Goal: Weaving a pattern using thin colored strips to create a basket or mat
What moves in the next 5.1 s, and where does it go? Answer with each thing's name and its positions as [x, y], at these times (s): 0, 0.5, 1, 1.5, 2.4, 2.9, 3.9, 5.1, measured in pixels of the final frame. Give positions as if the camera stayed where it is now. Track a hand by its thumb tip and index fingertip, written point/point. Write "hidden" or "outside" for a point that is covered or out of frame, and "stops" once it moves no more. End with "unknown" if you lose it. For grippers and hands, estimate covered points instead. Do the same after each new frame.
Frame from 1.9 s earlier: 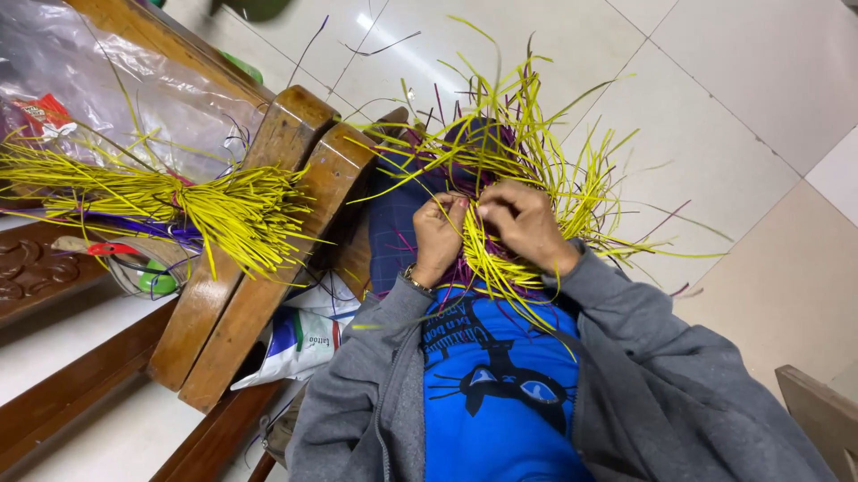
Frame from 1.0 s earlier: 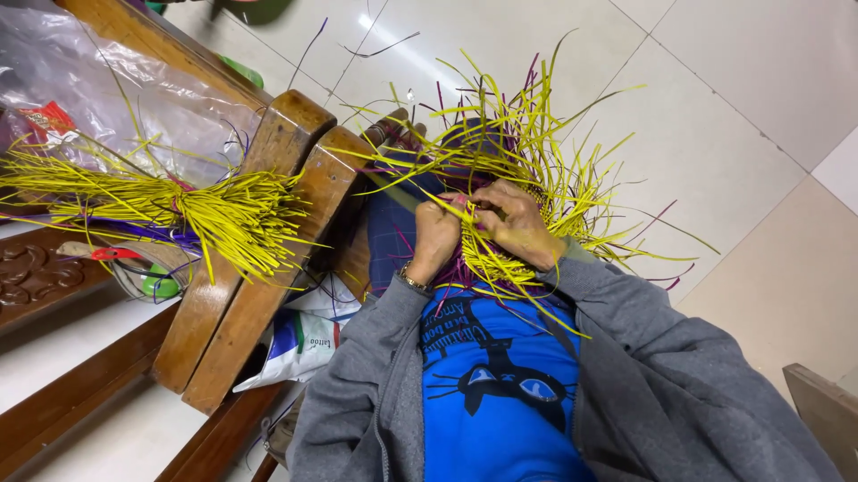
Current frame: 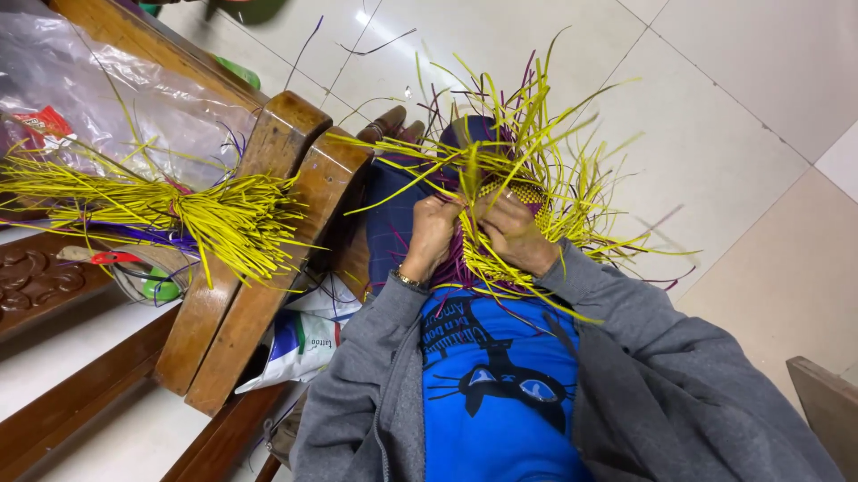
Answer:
left hand: [454, 207]/[460, 208] [464, 202]/[469, 200] [469, 205]/[473, 210] [472, 207]/[474, 207] [462, 204]/[467, 203] [477, 207]/[472, 205] [484, 212]/[481, 181] [465, 203]/[477, 206]
right hand: [477, 216]/[469, 216] [479, 217]/[483, 209] [479, 210]/[478, 214] [485, 199]/[478, 207] [476, 225]/[474, 230] [474, 296]/[463, 309] [469, 222]/[471, 217] [480, 199]/[478, 190]

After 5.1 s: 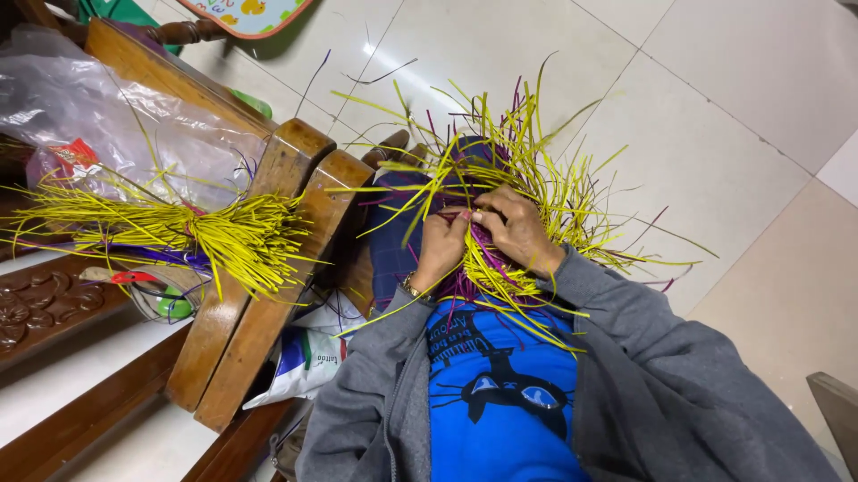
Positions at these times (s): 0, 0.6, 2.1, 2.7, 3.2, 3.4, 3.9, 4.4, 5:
left hand: [464, 216]/[476, 219] [471, 220]/[475, 227] [478, 220]/[471, 212] [486, 224]/[490, 206] [479, 224]/[476, 198] [481, 223]/[481, 199] [479, 220]/[480, 192] [470, 219]/[471, 208] [475, 219]/[476, 215]
right hand: [478, 212]/[476, 203] [484, 231]/[479, 232] [482, 215]/[479, 208] [480, 220]/[482, 224] [485, 220]/[486, 225] [488, 211]/[485, 215] [482, 211]/[482, 215] [436, 290]/[432, 297] [488, 205]/[480, 203]

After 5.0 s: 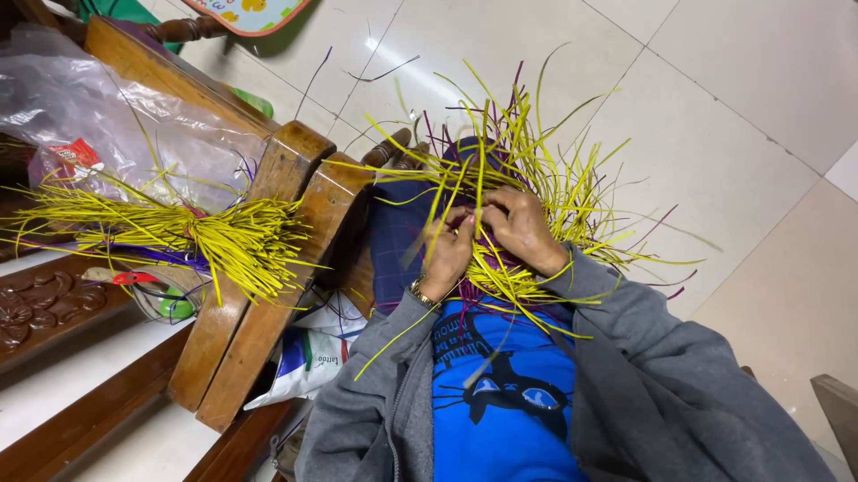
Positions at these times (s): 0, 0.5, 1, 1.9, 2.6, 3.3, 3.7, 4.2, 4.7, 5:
left hand: [474, 219]/[475, 214] [476, 214]/[475, 214] [461, 208]/[458, 213] [455, 200]/[457, 218] [459, 205]/[459, 214] [469, 224]/[469, 217] stops
right hand: [487, 205]/[480, 203] [485, 198]/[482, 202] [484, 232]/[485, 236] [478, 241]/[474, 242] [480, 211]/[485, 210] [465, 195]/[471, 197] [487, 212]/[470, 201] [479, 215]/[464, 204] [492, 209]/[472, 201] [493, 211]/[472, 200]

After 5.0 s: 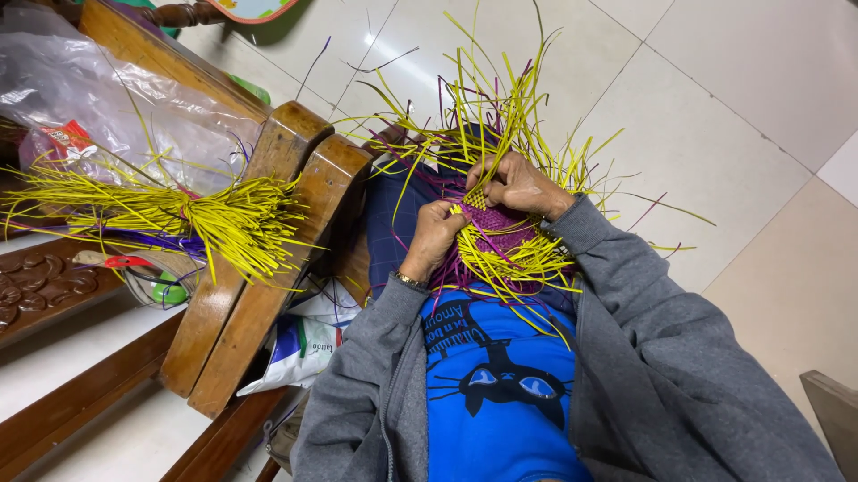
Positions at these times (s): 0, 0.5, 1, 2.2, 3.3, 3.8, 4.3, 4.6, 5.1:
yellow and purple woven piece: [501, 226] [501, 227] [501, 227] [495, 220] [490, 222] [487, 222] [486, 225] [486, 227] [480, 223]
left hand: [465, 216]/[469, 208] [467, 216]/[471, 208] [467, 217]/[471, 207] [448, 211]/[458, 209] [447, 213]/[452, 212] [421, 185]/[427, 187] [442, 216]/[449, 215] [445, 215]/[454, 216] [428, 202]/[432, 205]
right hand: [493, 203]/[473, 191] [495, 205]/[474, 192] [493, 205]/[475, 192] [478, 228]/[468, 232] [450, 206]/[444, 199] [453, 221]/[453, 208] [452, 220]/[443, 220] [448, 200]/[438, 205] [436, 285]/[442, 259]

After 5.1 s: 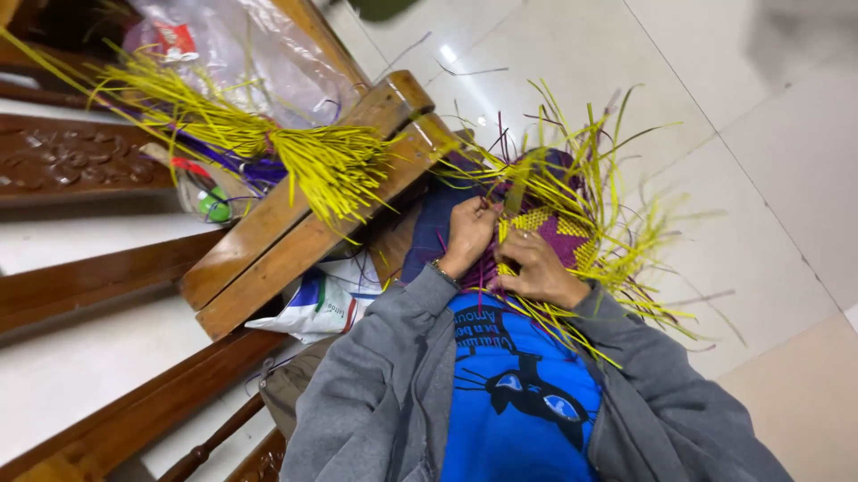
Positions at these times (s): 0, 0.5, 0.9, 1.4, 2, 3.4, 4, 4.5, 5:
yellow and purple woven piece: [543, 241] [545, 228] [552, 224] [556, 229] [559, 241] stops
single yellow strip: hidden hidden hidden hidden [463, 242] [574, 227] [528, 163] [542, 217] [582, 221]
left hand: [495, 207]/[497, 212] [444, 215]/[440, 212] [369, 198]/[367, 195] [385, 174]/[380, 191] [554, 282]/[544, 230] [515, 265]/[528, 267] [388, 221]/[448, 215] [549, 246]/[546, 234] [549, 265]/[550, 272]
right hand: [486, 283]/[499, 261] [500, 273]/[507, 255] [532, 245]/[541, 230] [525, 248]/[532, 234] [541, 257]/[520, 270] [572, 221]/[553, 209] [657, 150]/[648, 139] [562, 215]/[572, 197] [603, 199]/[621, 200]

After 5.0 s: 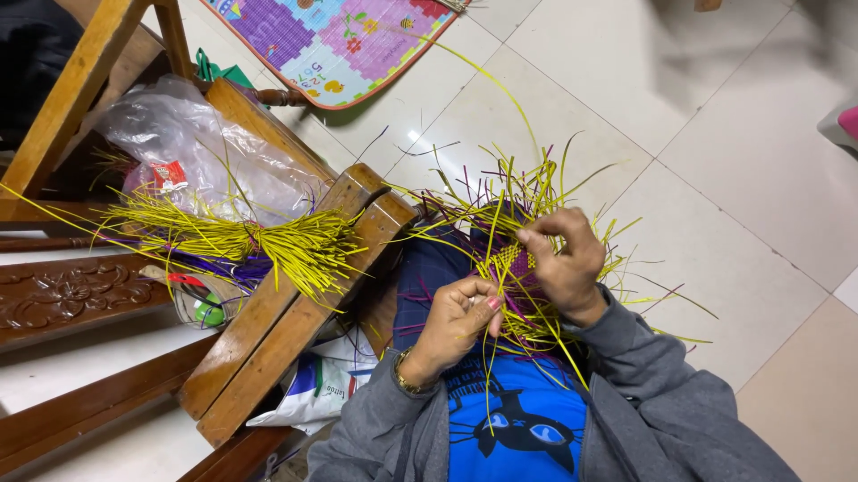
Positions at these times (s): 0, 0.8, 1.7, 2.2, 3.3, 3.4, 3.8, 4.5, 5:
single yellow strip: [516, 252] [507, 287] [504, 324] [499, 275] [459, 267] [463, 266] [443, 273] [499, 272] [478, 251]
left hand: [499, 296]/[503, 303] [496, 317]/[498, 323] [499, 319]/[505, 316] [490, 327]/[492, 331] [482, 278]/[482, 276] [514, 270]/[513, 265] [423, 269]/[441, 277] [506, 265]/[507, 262] [400, 247]/[360, 225]
right hand: [527, 229]/[540, 227] [521, 266]/[510, 270] [502, 312]/[489, 300] [516, 235]/[516, 225] [573, 204]/[565, 203] [531, 244]/[520, 249] [587, 212]/[578, 215] [508, 279]/[505, 272] [529, 272]/[518, 276]

